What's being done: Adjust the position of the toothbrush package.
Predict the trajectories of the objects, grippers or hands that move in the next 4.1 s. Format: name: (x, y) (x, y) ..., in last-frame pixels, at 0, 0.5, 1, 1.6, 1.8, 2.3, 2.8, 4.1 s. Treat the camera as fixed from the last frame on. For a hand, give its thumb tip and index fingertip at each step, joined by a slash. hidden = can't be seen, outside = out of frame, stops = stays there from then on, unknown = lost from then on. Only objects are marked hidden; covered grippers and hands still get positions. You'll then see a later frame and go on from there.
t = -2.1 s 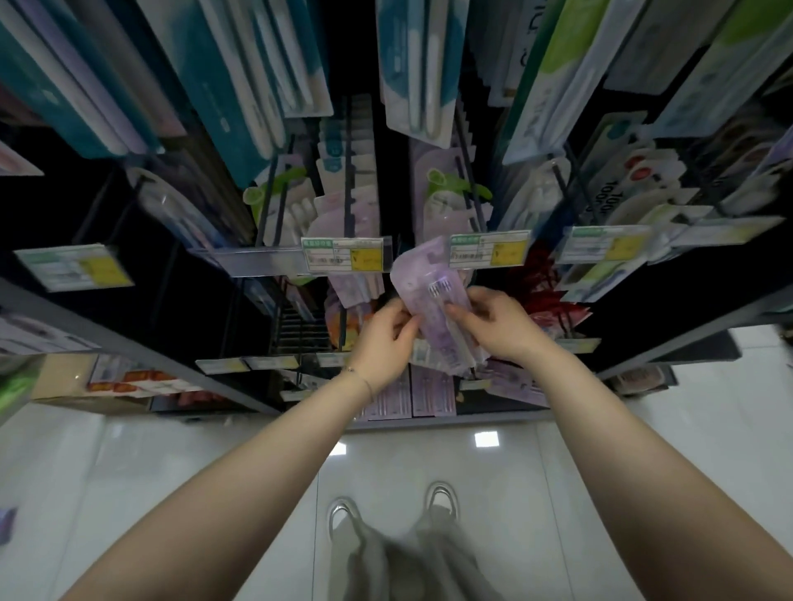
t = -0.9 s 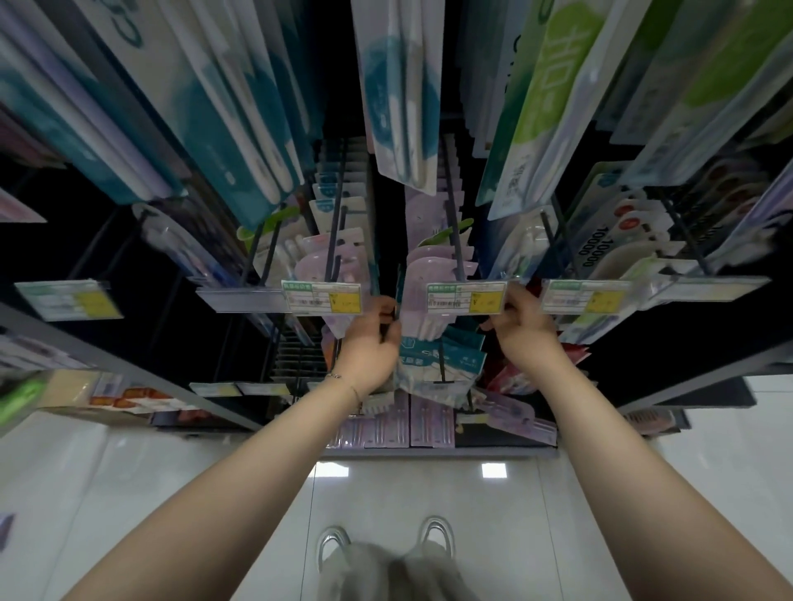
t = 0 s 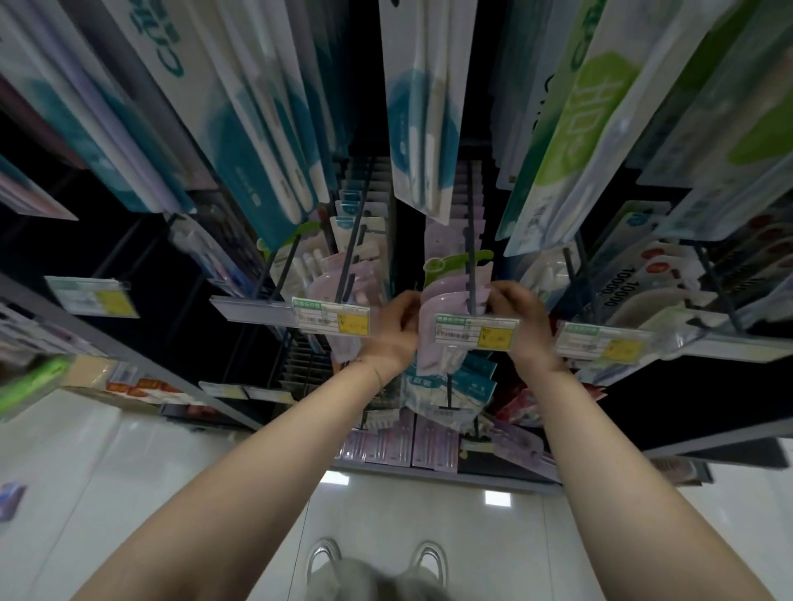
green-topped toothbrush three-pack: (454, 275) (436, 283) (435, 286) (414, 322) (396, 352) (361, 412) (285, 399) (202, 307)
left hand: (424, 312)/(431, 308) (413, 320)/(415, 320) (425, 319)/(424, 313) (405, 336)/(402, 330) (373, 364)/(374, 354) (335, 419)/(345, 400) (243, 409)/(252, 395) (145, 306)/(161, 300)
right hand: (488, 291)/(480, 297) (483, 291)/(471, 290) (484, 290)/(476, 282) (478, 304)/(467, 305) (485, 332)/(478, 339) (411, 425)/(417, 402) (303, 413)/(300, 407) (200, 297)/(211, 302)

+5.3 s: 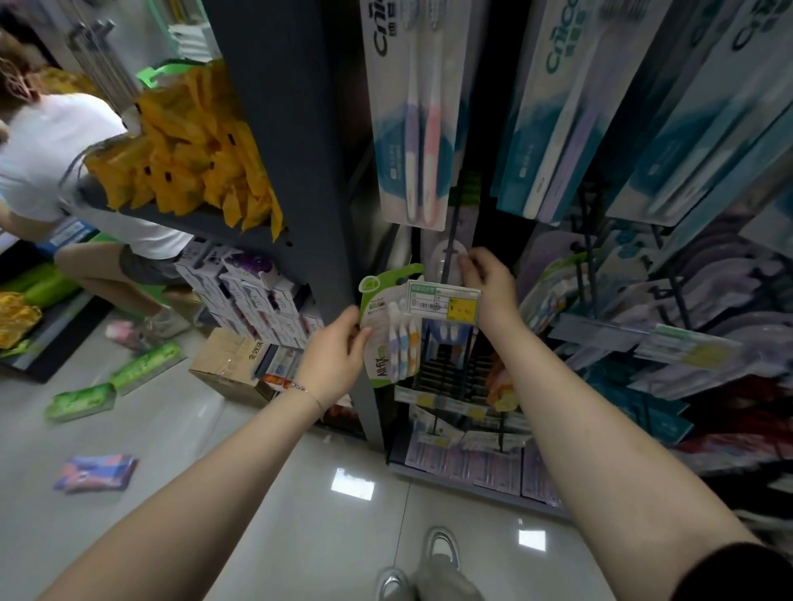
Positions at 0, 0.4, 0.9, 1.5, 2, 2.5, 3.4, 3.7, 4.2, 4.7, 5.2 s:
green-topped toothbrush three-pack: (393, 326) (381, 326) (397, 332) (426, 330) (425, 345) (432, 344) (437, 270) stops
blue oval toothbrush two-pack: (446, 304) (445, 334) (454, 374) (503, 388) (510, 391) (510, 391) (521, 400) (525, 412) (601, 432) outside outside
left hand: (368, 327)/(365, 329) (357, 329)/(353, 334) (372, 327)/(377, 327) (398, 317)/(408, 311) (397, 334)/(411, 322) (404, 326)/(418, 320) (420, 321)/(427, 325) (510, 397)/(515, 391) (592, 410)/(591, 414) outside outside
right hand: (462, 256)/(457, 269) (461, 311)/(447, 299) (466, 330)/(454, 334) (519, 344)/(510, 358) (529, 351)/(517, 359) (527, 349)/(518, 356) (548, 359)/(536, 367) (556, 372)/(545, 383) (649, 398)/(628, 398) outside outside

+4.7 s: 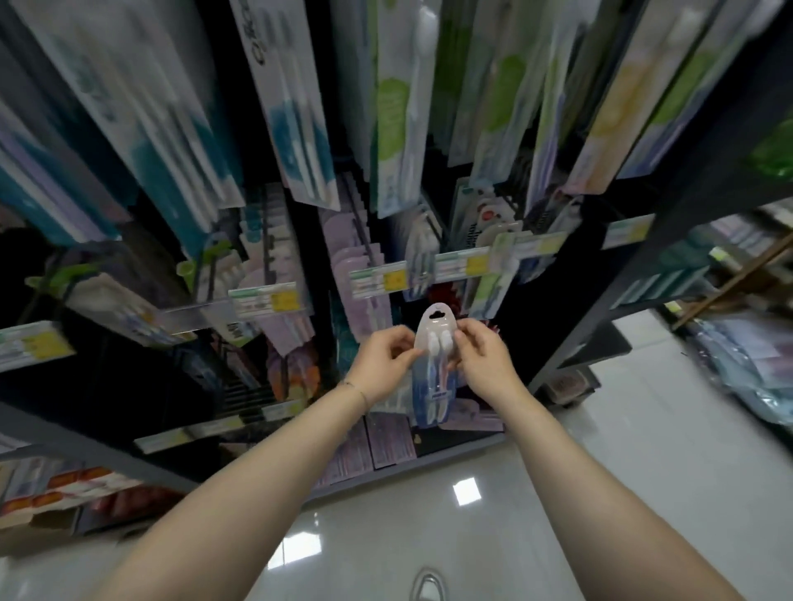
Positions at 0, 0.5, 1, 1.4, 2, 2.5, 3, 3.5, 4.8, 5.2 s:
blue oval toothbrush two-pack: (435, 364) (455, 328) (456, 316) (448, 309) (434, 271) (427, 276) stops
green-white package with purple toothbrush: (496, 275) (496, 275) (496, 275) (496, 275) (496, 275) (496, 275) (496, 275) (493, 299) (382, 351) (310, 332)
left hand: (422, 347)/(421, 351) (438, 306)/(440, 312) (439, 287)/(441, 293) (426, 279)/(429, 284) (424, 289)/(416, 289) (442, 311)/(444, 305) (474, 314)/(466, 290) (491, 296)/(488, 296) (375, 359)/(372, 342) (292, 336)/(289, 326)
right hand: (455, 332)/(444, 337) (472, 286)/(462, 291) (477, 273)/(467, 276) (466, 266)/(454, 266) (461, 271)/(452, 273) (471, 302)/(468, 306) (520, 292)/(525, 279) (525, 270)/(516, 276) (399, 341)/(404, 347) (321, 311)/(327, 321)

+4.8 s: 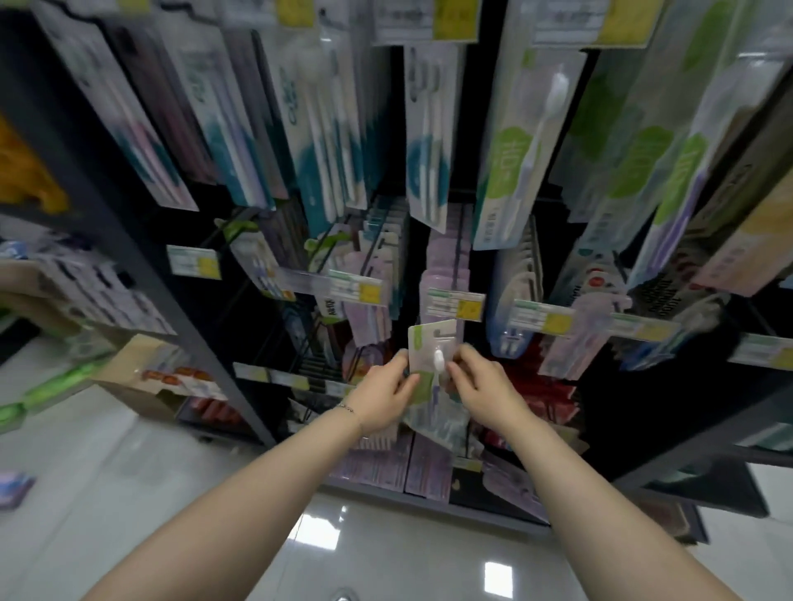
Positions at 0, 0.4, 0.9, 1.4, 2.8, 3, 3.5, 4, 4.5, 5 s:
green-white package with purple toothbrush: (434, 372) (354, 323) (376, 234) (513, 195) (737, 176) (748, 171) (733, 166) (719, 157) (705, 146) (726, 131)
left hand: (420, 373)/(425, 358) (354, 321)/(357, 313) (379, 226)/(375, 237) (498, 185)/(489, 197) (683, 157)/(673, 167) (700, 147)/(670, 162) (704, 138)/(671, 141) (670, 143)/(657, 144) (670, 145)/(661, 140) (689, 118)/(684, 121)
right hand: (448, 366)/(451, 373) (384, 310)/(386, 320) (419, 215)/(413, 230) (547, 172)/(541, 190) (727, 143)/(718, 164) (749, 130)/(729, 152) (732, 142)/(717, 161) (710, 135)/(690, 148) (711, 135)/(693, 145) (739, 103)/(731, 99)

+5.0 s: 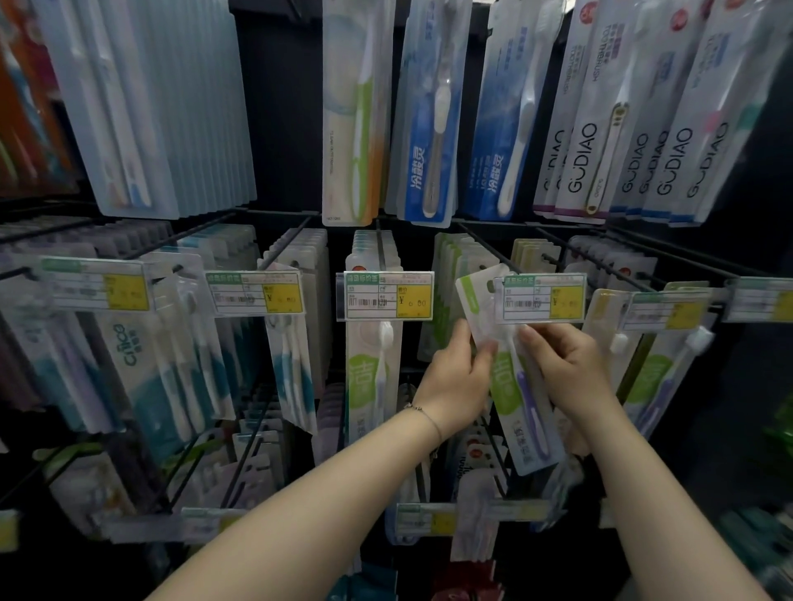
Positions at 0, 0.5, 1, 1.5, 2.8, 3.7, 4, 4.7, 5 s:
green-white package with purple toothbrush: (509, 371) (532, 368) (499, 366) (501, 358) (485, 350) stops
teal-white single toothbrush package: hidden hidden hidden (447, 326) (435, 361) (398, 370) (405, 376) (399, 371) (409, 371)
left hand: (494, 338)/(492, 337) (505, 336)/(506, 324) (445, 304)/(450, 312) (456, 296)/(452, 293) (427, 339)/(426, 349) (355, 336)/(355, 334) (369, 326)/(370, 329) (362, 322)/(353, 312) (364, 317)/(362, 313)
right hand: (523, 327)/(516, 327) (532, 320)/(525, 314) (518, 330)/(509, 344) (526, 338)/(515, 347) (500, 348)/(509, 345) (397, 317)/(395, 333) (408, 320)/(403, 343) (407, 329)/(400, 348) (411, 326)/(405, 342)

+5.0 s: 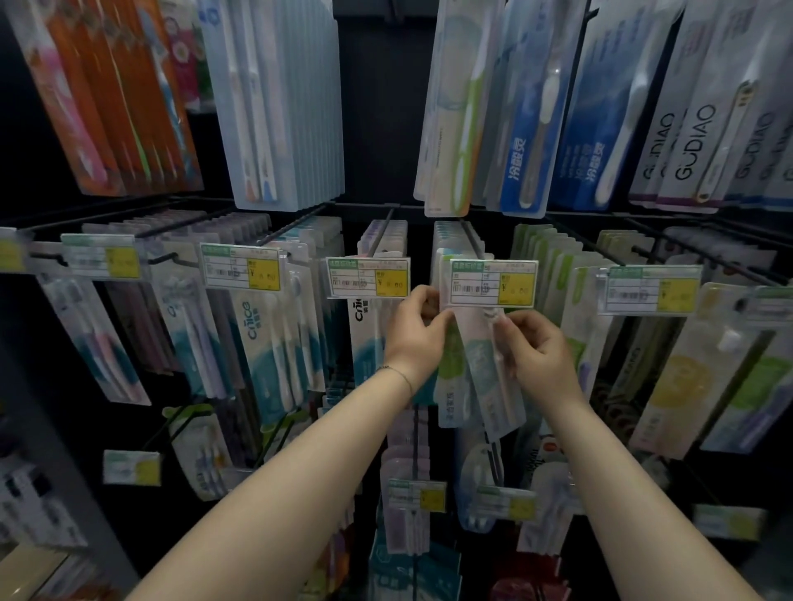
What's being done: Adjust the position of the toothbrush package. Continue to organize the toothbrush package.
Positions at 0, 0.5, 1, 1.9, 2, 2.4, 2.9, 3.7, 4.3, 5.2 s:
green-white package with white toothbrush: (454, 353) (444, 342) (396, 418) (618, 377) (623, 370) (624, 383) (612, 360) stops
teal-white single toothbrush package: (491, 359) (485, 357) (459, 354) stops
white GUDIAO toothbrush package: hidden hidden hidden hidden hidden outside outside (712, 334) (725, 326) (751, 320)
left hand: (450, 305)/(448, 301) (432, 300)/(436, 312) (382, 361)/(381, 376) (581, 348)/(573, 345) (584, 342)/(578, 339) (594, 339)/(593, 331) (624, 365)/(618, 359) (647, 310)/(653, 314) (655, 318)/(670, 324) (654, 318)/(658, 336)
right hand: (499, 315)/(492, 330) (498, 314)/(493, 333) (450, 364)/(451, 364) (612, 335)/(605, 347) (617, 329)/(613, 345) (619, 334)/(612, 352) (689, 362)/(689, 363) (757, 400)/(771, 388) (740, 396)/(747, 389) (728, 397)/(736, 388)

